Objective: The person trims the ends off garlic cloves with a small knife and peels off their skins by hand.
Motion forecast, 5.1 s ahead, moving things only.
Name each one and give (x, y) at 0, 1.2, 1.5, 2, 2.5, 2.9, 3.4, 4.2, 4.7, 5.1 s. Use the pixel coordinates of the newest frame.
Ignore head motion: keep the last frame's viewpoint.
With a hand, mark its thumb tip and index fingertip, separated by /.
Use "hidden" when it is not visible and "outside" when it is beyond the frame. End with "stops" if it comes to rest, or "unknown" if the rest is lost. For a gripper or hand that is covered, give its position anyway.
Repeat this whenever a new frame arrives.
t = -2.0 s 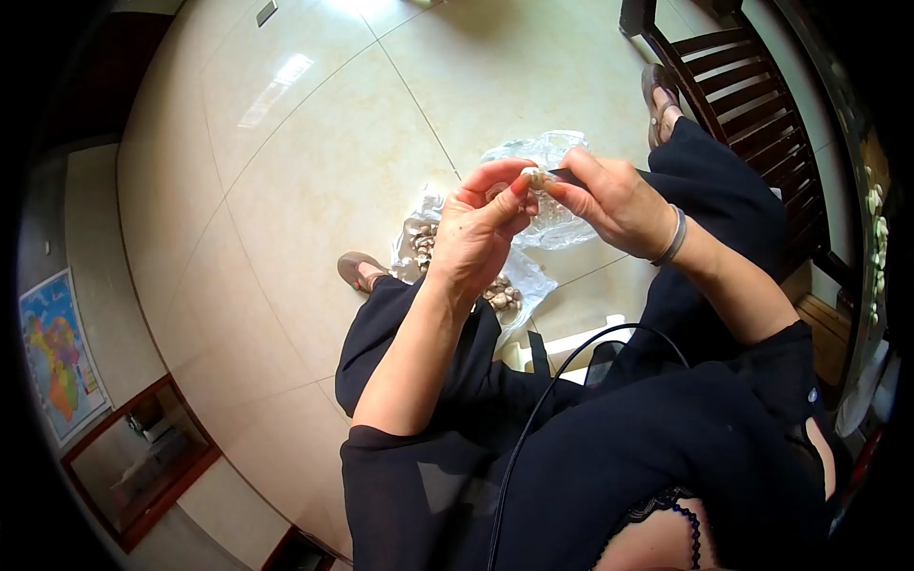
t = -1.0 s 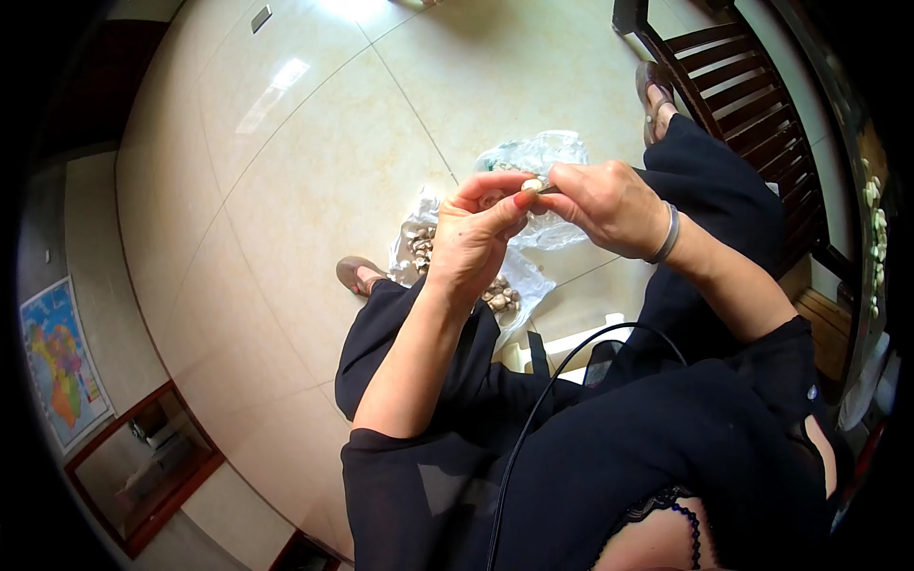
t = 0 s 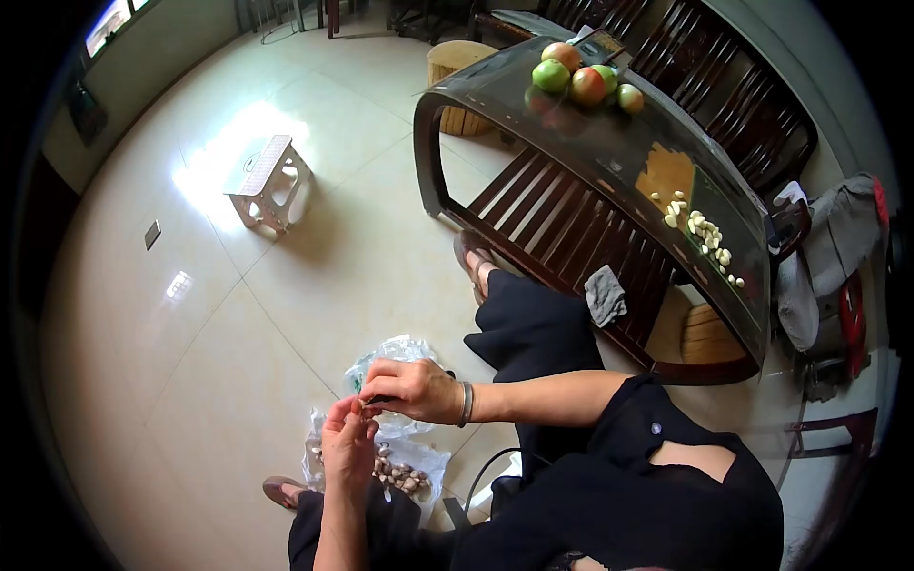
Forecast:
small dark-handled knife: (380, 400) (386, 365) (521, 199) (635, 62) (591, 109) (517, 189) (367, 362) (364, 380) stops
garlic clove: (360, 405) (332, 391) (328, 385) (341, 377) (344, 368) (343, 364) (336, 393) (331, 405) (335, 400) (340, 400)
left hand: (354, 410)/(356, 398) (320, 395)/(322, 389) (317, 388)/(318, 381) (332, 378)/(332, 374) (336, 369)/(336, 367) (331, 364)/(337, 361) (323, 395)/(333, 386) (322, 408)/(324, 396) (331, 407)/(327, 398) (337, 404)/(331, 396)
right hand: (375, 405)/(368, 393) (386, 372)/(371, 353) (527, 146)/(510, 132) (638, 64)/(635, 35) (631, 54)/(633, 28) (490, 132)/(498, 116) (348, 389)/(350, 380) (347, 403)/(344, 392) (346, 402)/(346, 396) (351, 397)/(354, 391)

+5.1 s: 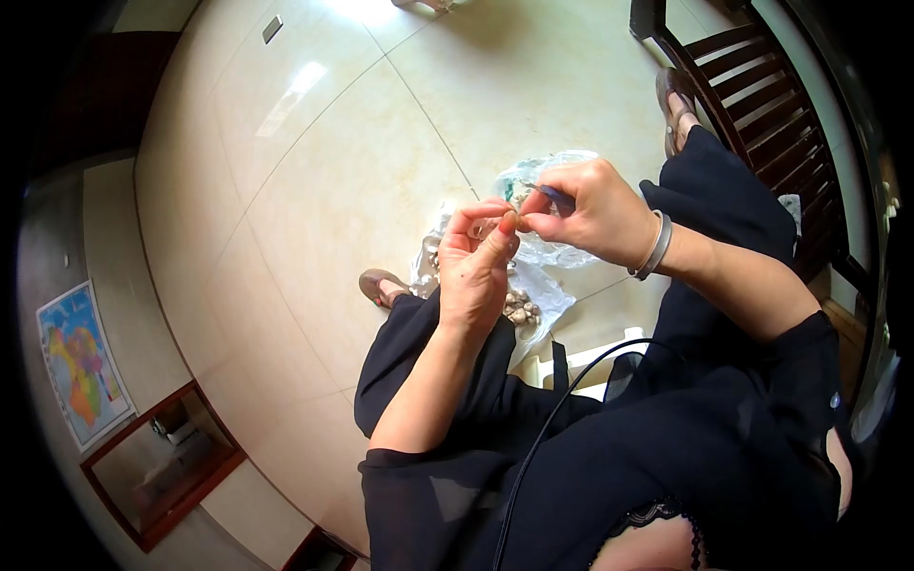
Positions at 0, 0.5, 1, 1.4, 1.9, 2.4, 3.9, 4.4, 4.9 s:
small dark-handled knife: (558, 198) (559, 197) (560, 201) (558, 202) (558, 198) (560, 198) (540, 224) (537, 234) (530, 221)
garlic clove: (513, 218) (504, 217) (509, 222) (511, 221) (515, 221) (494, 217) (506, 238) (507, 248) (498, 228)
left hand: (507, 222)/(500, 209) (487, 217)/(501, 203) (498, 220)/(494, 206) (505, 224)/(498, 211) (506, 222)/(500, 209) (473, 210)/(495, 203) (484, 237)/(507, 220) (487, 246)/(511, 234) (478, 232)/(498, 211)
right hand: (531, 219)/(537, 211) (535, 221)/(538, 213) (526, 222)/(527, 213) (530, 222)/(529, 213) (532, 225)/(535, 218) (532, 220)/(542, 218) (524, 252)/(535, 233) (526, 253)/(546, 243) (524, 250)/(542, 224)

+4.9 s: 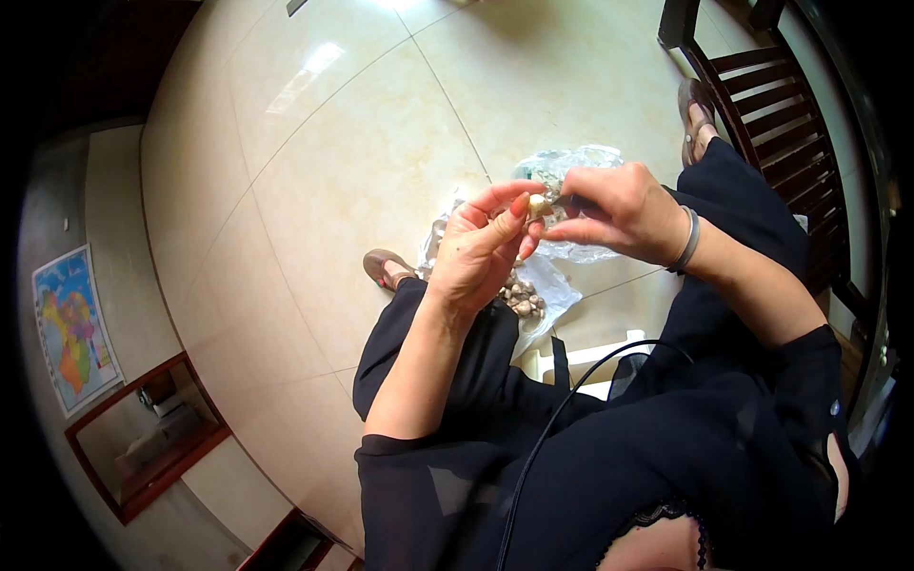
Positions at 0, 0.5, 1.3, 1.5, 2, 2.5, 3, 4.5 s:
small dark-handled knife: (567, 201) (590, 176) (593, 171) (585, 182) (581, 192) (579, 194) (579, 191) (587, 184)
garlic clove: (536, 204) (541, 198) (525, 189) (526, 187) (540, 197) (545, 199) (532, 204) (536, 200)
left hand: (516, 205)/(536, 188) (536, 209)/(539, 188) (518, 198)/(529, 176) (518, 199)/(524, 174) (529, 201)/(533, 192) (539, 200)/(539, 198) (523, 200)/(540, 195) (527, 207)/(537, 193)
right hand: (559, 229)/(578, 206) (560, 198)/(555, 193) (563, 187)/(560, 188) (560, 204)/(565, 205) (559, 206)/(557, 209) (561, 208)/(569, 208) (562, 209)/(560, 214) (555, 199)/(550, 200)

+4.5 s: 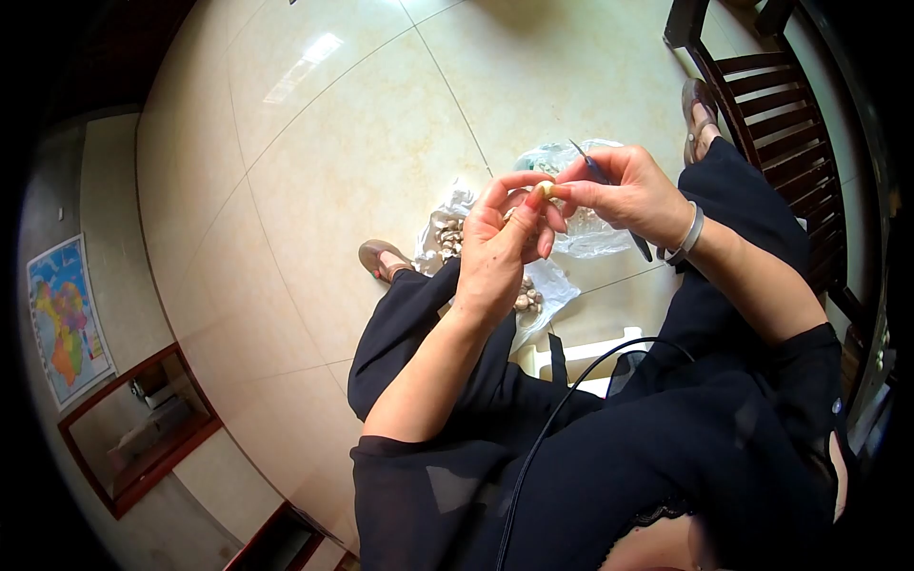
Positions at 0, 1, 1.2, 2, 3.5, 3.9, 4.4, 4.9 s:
small dark-handled knife: (598, 174) (597, 174) (598, 174) (604, 174) (575, 199) (580, 200) (575, 184) (572, 192)
left hand: (537, 195)/(547, 182) (529, 186)/(536, 175) (533, 191)/(538, 179) (539, 193)/(544, 181) (524, 192)/(537, 184) (527, 192)/(539, 179) (515, 194)/(534, 178) (525, 200)/(542, 184)
right hand: (566, 188)/(559, 189) (566, 191)/(557, 190) (565, 191)/(557, 192) (570, 191)/(567, 194) (573, 206)/(571, 184) (568, 207)/(569, 187) (568, 202)/(577, 179) (561, 213)/(579, 193)

